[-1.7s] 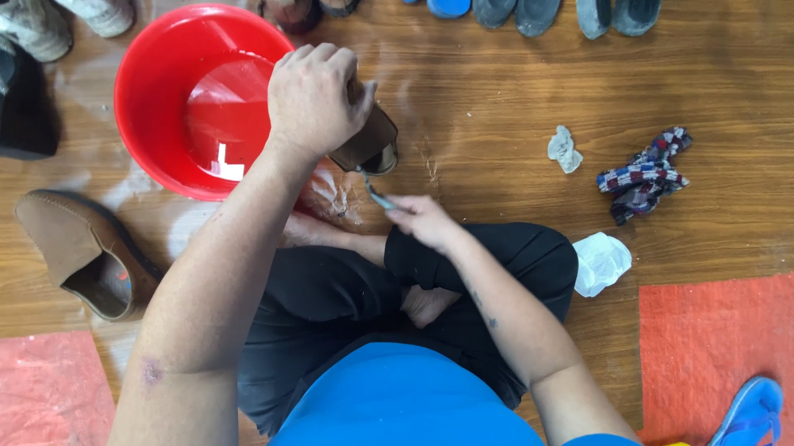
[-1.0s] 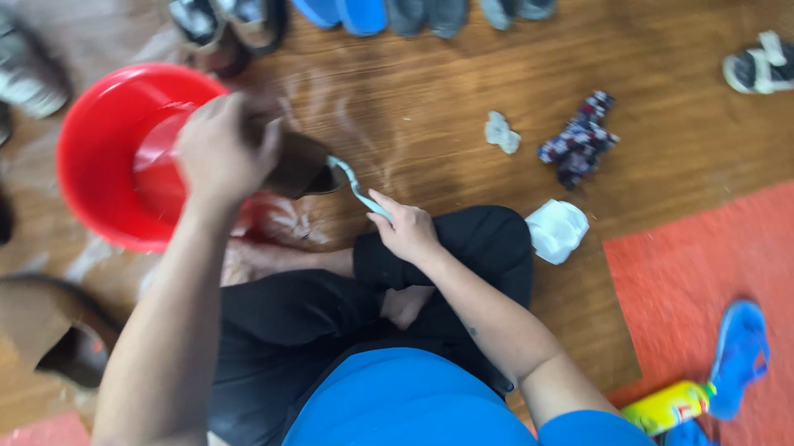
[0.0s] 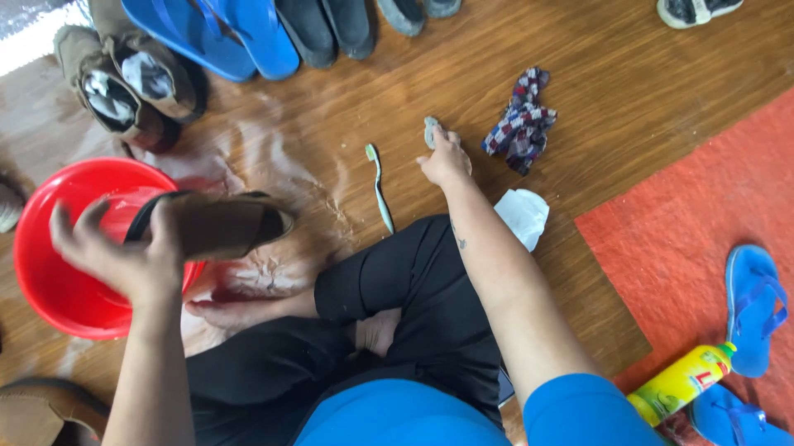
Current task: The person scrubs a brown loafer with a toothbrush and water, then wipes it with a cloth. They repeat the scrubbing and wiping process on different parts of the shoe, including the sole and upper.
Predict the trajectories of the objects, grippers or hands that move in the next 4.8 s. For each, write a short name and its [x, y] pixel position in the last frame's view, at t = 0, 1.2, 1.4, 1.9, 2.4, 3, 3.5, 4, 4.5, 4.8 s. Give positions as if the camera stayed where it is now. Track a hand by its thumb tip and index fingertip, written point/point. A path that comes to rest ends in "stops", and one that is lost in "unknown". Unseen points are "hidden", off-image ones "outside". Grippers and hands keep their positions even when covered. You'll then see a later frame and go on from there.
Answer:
brown leather loafer: [213, 224] [215, 271] [224, 274] [214, 281] [215, 284] [210, 288] [229, 299] [234, 282] [248, 263] [230, 271]
small crumpled gray rag: [435, 133] [420, 174] [338, 206] [246, 271] [237, 237] [232, 243] [368, 161] stops
left hand: [157, 205]/[107, 203] [226, 301]/[190, 284] [250, 304]/[218, 290] [250, 305]/[231, 297] [254, 311]/[225, 298] [241, 305]/[203, 294] [227, 314]/[176, 309] [217, 297]/[170, 295] [231, 273]/[186, 259] [219, 297]/[154, 277]
right hand: [420, 157]/[436, 126] [416, 171]/[416, 161] [341, 205]/[335, 194] [227, 270]/[239, 265] [229, 246]/[221, 231] [218, 249]/[211, 239] [362, 189]/[385, 167] [472, 165]/[500, 147] [485, 190]/[519, 169] [474, 160]/[502, 121]

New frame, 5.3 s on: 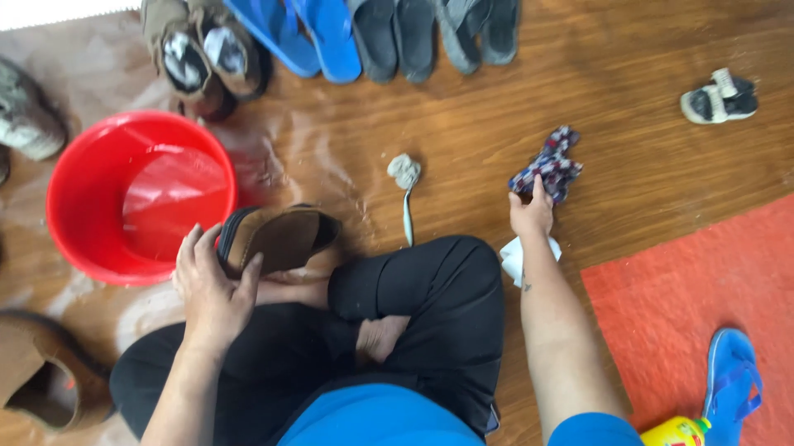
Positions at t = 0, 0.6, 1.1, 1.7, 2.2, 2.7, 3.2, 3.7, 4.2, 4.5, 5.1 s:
brown leather loafer: [278, 240] [281, 239] [281, 242] [260, 241] [241, 251] [254, 260] [257, 269] stops
blue and maroon checkered cloth: [548, 168] [547, 169] [547, 169] [525, 154] [535, 187] [326, 235] [293, 263] [269, 269] [277, 264] [350, 257] [327, 275]
left hand: [261, 260]/[217, 225] [269, 264]/[220, 220] [267, 267]/[224, 229] [243, 266]/[194, 229] [222, 274]/[176, 247] [245, 296]/[210, 264] [258, 303]/[229, 276] [258, 303]/[234, 275] [257, 307]/[233, 274] [223, 319]/[208, 279] [216, 316]/[205, 274]
right hand: [513, 193]/[539, 177] [511, 192]/[536, 183] [498, 188]/[516, 179] [558, 160]/[571, 155] [611, 173]/[610, 137] [299, 249]/[304, 233] [281, 260]/[288, 245] [254, 286]/[262, 264] [268, 275]/[272, 253] [344, 229]/[353, 220] [336, 253]/[324, 245]

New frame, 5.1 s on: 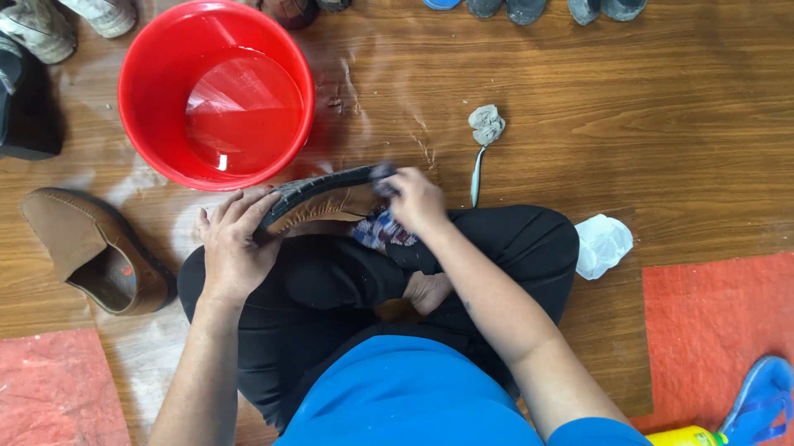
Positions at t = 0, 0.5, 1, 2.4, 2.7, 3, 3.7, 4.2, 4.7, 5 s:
brown leather loafer: [328, 202] [326, 199] [321, 198] [315, 198] [322, 196] [323, 194] [314, 174] [326, 194] [323, 196] [330, 196]
blue and maroon checkered cloth: [382, 218] [386, 221] [384, 218] [371, 217] [388, 208] [386, 213] [361, 182] [326, 212] [339, 210] [333, 217]
left hand: [281, 237]/[278, 192] [283, 231]/[275, 189] [276, 229]/[267, 189] [290, 228]/[267, 183] [289, 224]/[268, 183] [290, 222]/[266, 181] [318, 224]/[250, 151] [324, 251]/[287, 185] [320, 250]/[287, 180] [324, 255]/[298, 188]
right hand: [398, 197]/[388, 186] [403, 204]/[394, 187] [402, 206]/[390, 188] [365, 192]/[364, 176] [399, 173]/[407, 162] [401, 191]/[403, 182] [358, 176]/[369, 139] [329, 230]/[321, 214] [339, 199]/[330, 190] [322, 220]/[312, 197]

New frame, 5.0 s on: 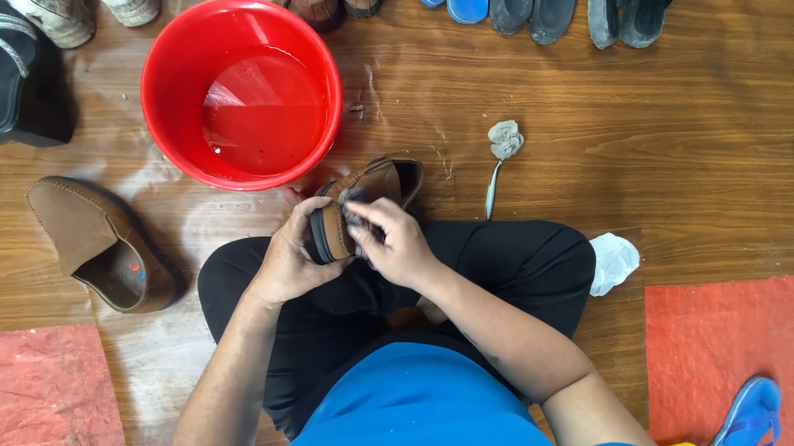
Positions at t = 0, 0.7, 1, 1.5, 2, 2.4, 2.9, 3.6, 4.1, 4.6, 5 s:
blue and maroon checkered cloth: [361, 225] [363, 231] [363, 227] [377, 222] [370, 226] [380, 240] [392, 239] [359, 200] [355, 195] [346, 195] [381, 209]
right hand: [350, 228]/[342, 205] [359, 233]/[348, 217] [360, 225]/[348, 208] [367, 215]/[359, 197] [365, 222]/[352, 202] [376, 236]/[365, 219] [399, 207]/[397, 197] [352, 220]/[357, 207] [360, 204]/[358, 199] [343, 212]/[342, 206] [382, 194]/[379, 190]

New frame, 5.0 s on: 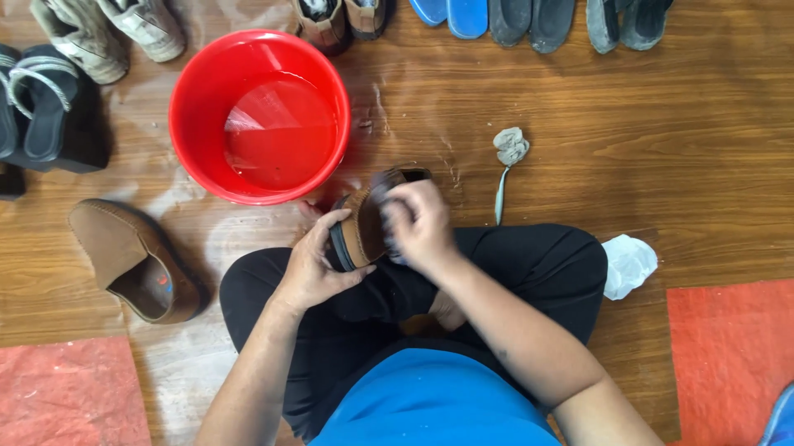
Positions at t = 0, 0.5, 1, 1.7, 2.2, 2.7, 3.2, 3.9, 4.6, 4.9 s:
brown leather loafer: [371, 219] [370, 216] [366, 213] [359, 192] [356, 196] [358, 190] [349, 191] [351, 188] [359, 196] [359, 201]
blue and maroon checkered cloth: [391, 216] [398, 220] [394, 217] [359, 229] [411, 228] [325, 224] [347, 227] [338, 223] [418, 225] [421, 225]
left hand: [373, 273]/[349, 205] [372, 269]/[347, 203] [365, 264]/[337, 199] [335, 235]/[304, 197] [336, 231]/[305, 194] [290, 207]/[301, 204] [291, 199]/[302, 202] [292, 200]/[302, 201] [309, 206]/[298, 192] [331, 208]/[311, 188]
right hand: [391, 201]/[389, 198] [403, 196]/[401, 192] [401, 199]/[398, 193] [350, 247]/[351, 233] [432, 201]/[435, 193] [315, 231]/[305, 216] [363, 232]/[346, 225] [348, 235]/[337, 222] [441, 193]/[443, 184] [441, 193]/[445, 185]

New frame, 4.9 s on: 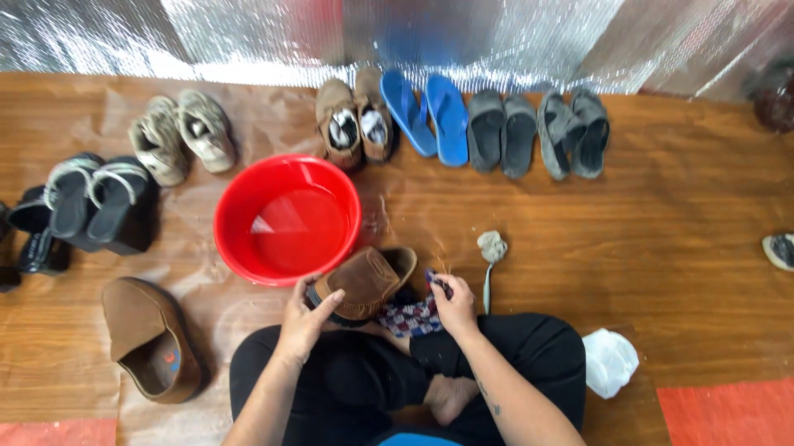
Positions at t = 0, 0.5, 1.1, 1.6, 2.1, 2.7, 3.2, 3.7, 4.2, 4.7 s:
brown leather loafer: [361, 285] [365, 286] [374, 289] [371, 289] [382, 296] [382, 287] [375, 297] stops
blue and maroon checkered cloth: [414, 313] [415, 312] [416, 314] [418, 314] [428, 310] [385, 312] [406, 312] [408, 311] [414, 306] [412, 305]
left hand: [337, 289]/[320, 273] [350, 327]/[328, 271] [357, 334]/[345, 278] [327, 304]/[353, 289] [361, 337]/[347, 301] [352, 333]/[341, 297] [337, 338]/[343, 305] [334, 334]/[338, 302] [331, 335]/[339, 304] [326, 336]/[336, 307]
right hand: [432, 284]/[436, 277] [441, 284]/[441, 277] [442, 288]/[442, 280] [443, 287]/[441, 278] [455, 279]/[454, 272] [382, 304]/[381, 296] [403, 286]/[402, 280] [406, 282]/[405, 277] [421, 269]/[421, 261] [424, 268]/[423, 259]

